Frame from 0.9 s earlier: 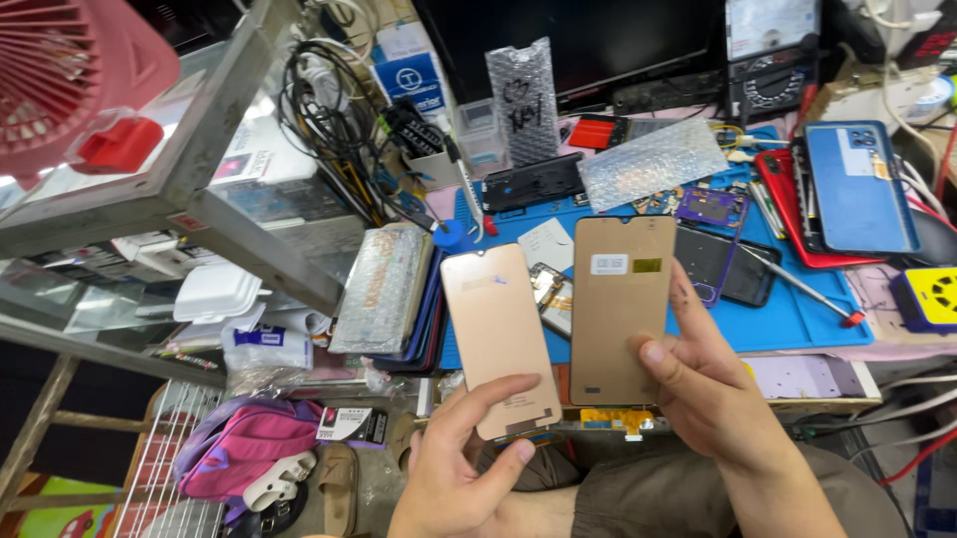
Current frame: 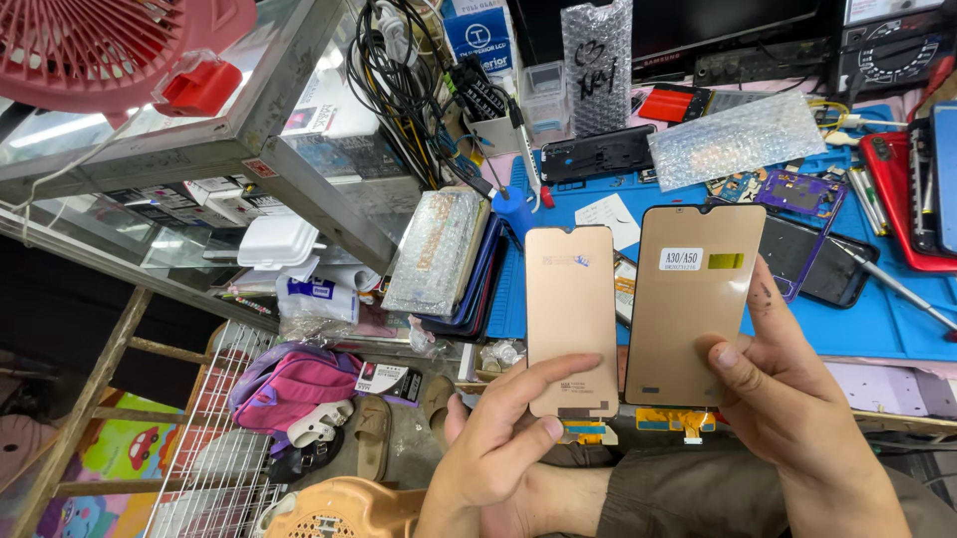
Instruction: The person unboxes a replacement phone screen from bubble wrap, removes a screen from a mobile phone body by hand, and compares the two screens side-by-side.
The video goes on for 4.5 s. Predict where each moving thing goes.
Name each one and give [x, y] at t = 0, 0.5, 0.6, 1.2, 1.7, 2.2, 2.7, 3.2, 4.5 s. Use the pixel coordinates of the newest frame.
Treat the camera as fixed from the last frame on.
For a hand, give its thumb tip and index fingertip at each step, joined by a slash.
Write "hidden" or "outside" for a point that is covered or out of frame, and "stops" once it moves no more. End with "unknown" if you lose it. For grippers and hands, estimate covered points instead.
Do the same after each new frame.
pale rose-gold phone screen with ink stamp: [571, 321] [573, 324] [573, 324] [580, 328] [579, 324] [538, 298] [530, 304] [539, 313] [477, 309]
gold phone screen with A30/A50 label: [691, 306] [692, 311] [693, 311] [687, 314] [687, 297] [666, 297] [650, 316] [642, 320] [627, 302]
left hand: [551, 437]/[584, 360] [549, 450]/[586, 364] [550, 456]/[588, 367] [572, 477]/[590, 376] [569, 401]/[583, 359] [554, 385]/[560, 344] [590, 432]/[573, 358] [599, 396]/[583, 362] [519, 395]/[509, 346]
right hand: [723, 349]/[734, 253] [722, 355]/[735, 257] [724, 355]/[734, 256] [724, 349]/[731, 260] [730, 330]/[722, 240] [696, 341]/[735, 239] [669, 366]/[635, 340] [665, 444]/[659, 307] [664, 395]/[643, 339]

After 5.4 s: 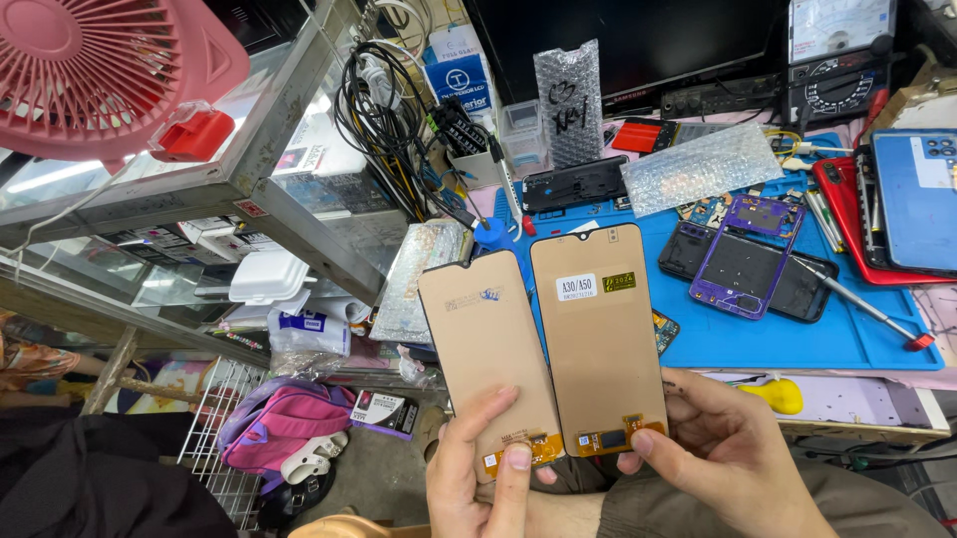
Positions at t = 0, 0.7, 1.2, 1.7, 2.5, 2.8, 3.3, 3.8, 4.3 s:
pale rose-gold phone screen with ink stamp: [489, 359] [492, 359] [502, 356] [507, 368] [493, 367] [471, 347] [547, 310] [592, 294] [622, 289]
gold phone screen with A30/A50 label: [600, 338] [603, 338] [604, 333] [605, 340] [593, 341] [655, 290] [814, 219] outside [917, 217]
left hand: [516, 441]/[509, 396] [515, 440]/[503, 392] [523, 442]/[508, 391] [528, 456]/[508, 404] [525, 456]/[499, 407] [488, 422]/[454, 372] [557, 359]/[522, 295] [586, 323]/[563, 289] [733, 202]/[730, 103]
right hand: [640, 440]/[629, 376] [648, 446]/[639, 382] [643, 440]/[642, 372] [646, 444]/[644, 377] [637, 448]/[633, 376] [690, 392]/[682, 334] [803, 304]/[809, 264] [915, 295]/[932, 261] [882, 293]/[901, 257]

